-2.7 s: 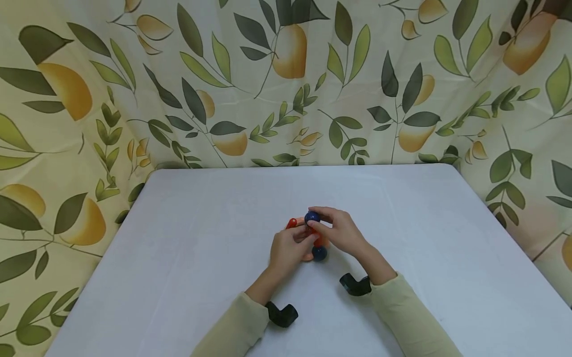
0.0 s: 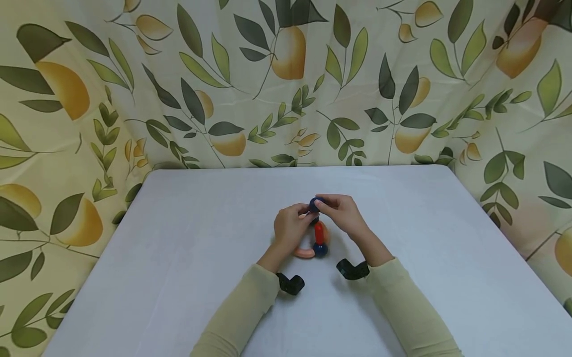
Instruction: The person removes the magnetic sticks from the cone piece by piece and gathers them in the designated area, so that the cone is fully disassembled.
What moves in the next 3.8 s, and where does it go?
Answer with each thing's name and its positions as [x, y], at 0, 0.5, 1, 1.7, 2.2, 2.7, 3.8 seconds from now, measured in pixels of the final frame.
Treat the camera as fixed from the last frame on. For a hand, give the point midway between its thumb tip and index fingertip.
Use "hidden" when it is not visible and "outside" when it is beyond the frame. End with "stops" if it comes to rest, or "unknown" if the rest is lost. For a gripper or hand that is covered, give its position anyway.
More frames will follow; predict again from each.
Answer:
blue magnetic ball: [316, 204] [336, 203] [344, 207] stops
left hand: [325, 210] [326, 210] [326, 210] [314, 221] [301, 233] stops
right hand: [325, 199] [346, 197] [353, 204] [361, 201] [320, 228] [299, 235] [298, 226]

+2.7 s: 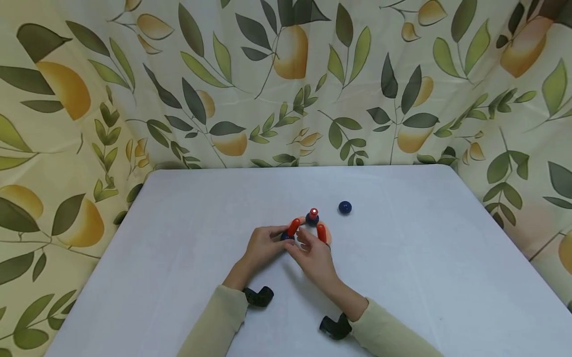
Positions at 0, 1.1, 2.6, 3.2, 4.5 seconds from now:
red magnetic stick: [293, 227] [291, 227] [345, 225] [347, 228] [347, 232]
left hand: [302, 233] [301, 235] [303, 235] [303, 235] [327, 240]
right hand: [301, 235] [300, 227] [355, 225] [356, 228] [357, 219]

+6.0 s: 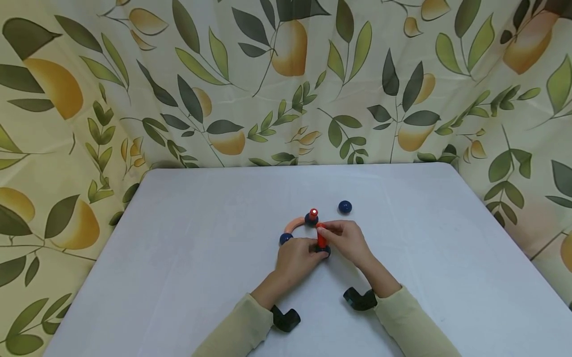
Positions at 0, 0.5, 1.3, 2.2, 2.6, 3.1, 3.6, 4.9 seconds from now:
red magnetic stick: [321, 235] [343, 229] [361, 234] [357, 234] stops
left hand: [335, 248] [335, 248] [335, 247] [335, 247] [335, 247] [328, 233] [316, 214] [325, 218]
right hand: [329, 229] [351, 220] [370, 227] [365, 226] [364, 226] [367, 218] [339, 217] [320, 210]

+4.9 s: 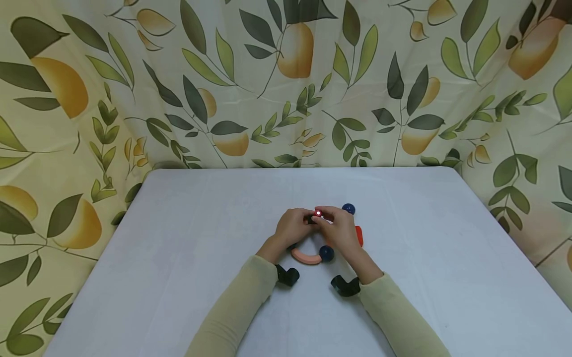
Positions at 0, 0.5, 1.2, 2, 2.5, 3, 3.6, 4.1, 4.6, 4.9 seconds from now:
red magnetic stick: [317, 215] [318, 216] [352, 214] [374, 238] [371, 237] [369, 237] stops
curved peach magnetic stick: [306, 259] [306, 259] [306, 259] [306, 259] [306, 259] [306, 259] [306, 259] [318, 261] stops
left hand: [328, 220] [328, 220] [327, 219] [326, 219] [326, 219] [326, 219] [328, 219] [332, 243] [332, 255] [330, 262]
right hand: [324, 213] [328, 212] [363, 207] [383, 230] [379, 227] [375, 228] [374, 229] [371, 221] [348, 242] [338, 253]

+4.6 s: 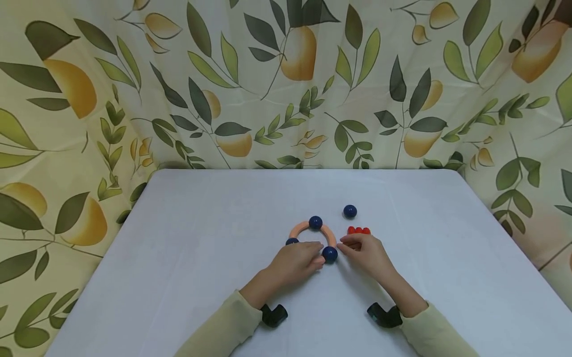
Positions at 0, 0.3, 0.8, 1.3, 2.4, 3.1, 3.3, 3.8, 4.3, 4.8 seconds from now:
curved peach magnetic stick: [319, 261] [319, 262] [319, 262] [319, 264] [313, 263] [318, 265] [329, 262] [349, 247] [375, 238] [385, 241]
curved peach magnetic stick: [329, 234] [329, 234] [326, 232] [327, 230] [322, 225] stops
blue magnetic ball: [330, 255] [329, 254] [329, 252] [331, 249] [329, 241] stops
left hand: [333, 256] [331, 262] [329, 263] [331, 262] [319, 248] [314, 249] stops
right hand: [349, 243] [339, 254] [336, 254] [338, 252] [330, 257] [335, 267] [344, 265] [366, 253] [388, 244] [399, 246]

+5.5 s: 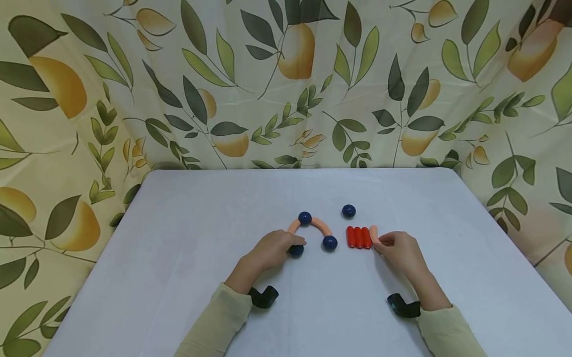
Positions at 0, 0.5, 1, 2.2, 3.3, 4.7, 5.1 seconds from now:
curved peach magnetic stick: [294, 226] [288, 225] [285, 230] [299, 253] [299, 253] [306, 253] [309, 254]
curved peach magnetic stick: [322, 225] [315, 223] [306, 220] [303, 222] stops
blue magnetic ball: [296, 250] [292, 248] [301, 253] [325, 249] [368, 214] [363, 210] [363, 210]
blue magnetic ball: [305, 218] [298, 217] [288, 221] [286, 229] [287, 228] [286, 233] [287, 234]
blue magnetic ball: [330, 243] [325, 238] [321, 231] [320, 226] [320, 225] [316, 222] [316, 222]
left hand: [307, 247] [302, 243] [310, 245] [314, 251] [311, 252] [321, 251] [321, 252]
right hand: [386, 244] [379, 226] [335, 240] [328, 249] [374, 214] [343, 219] [327, 236]

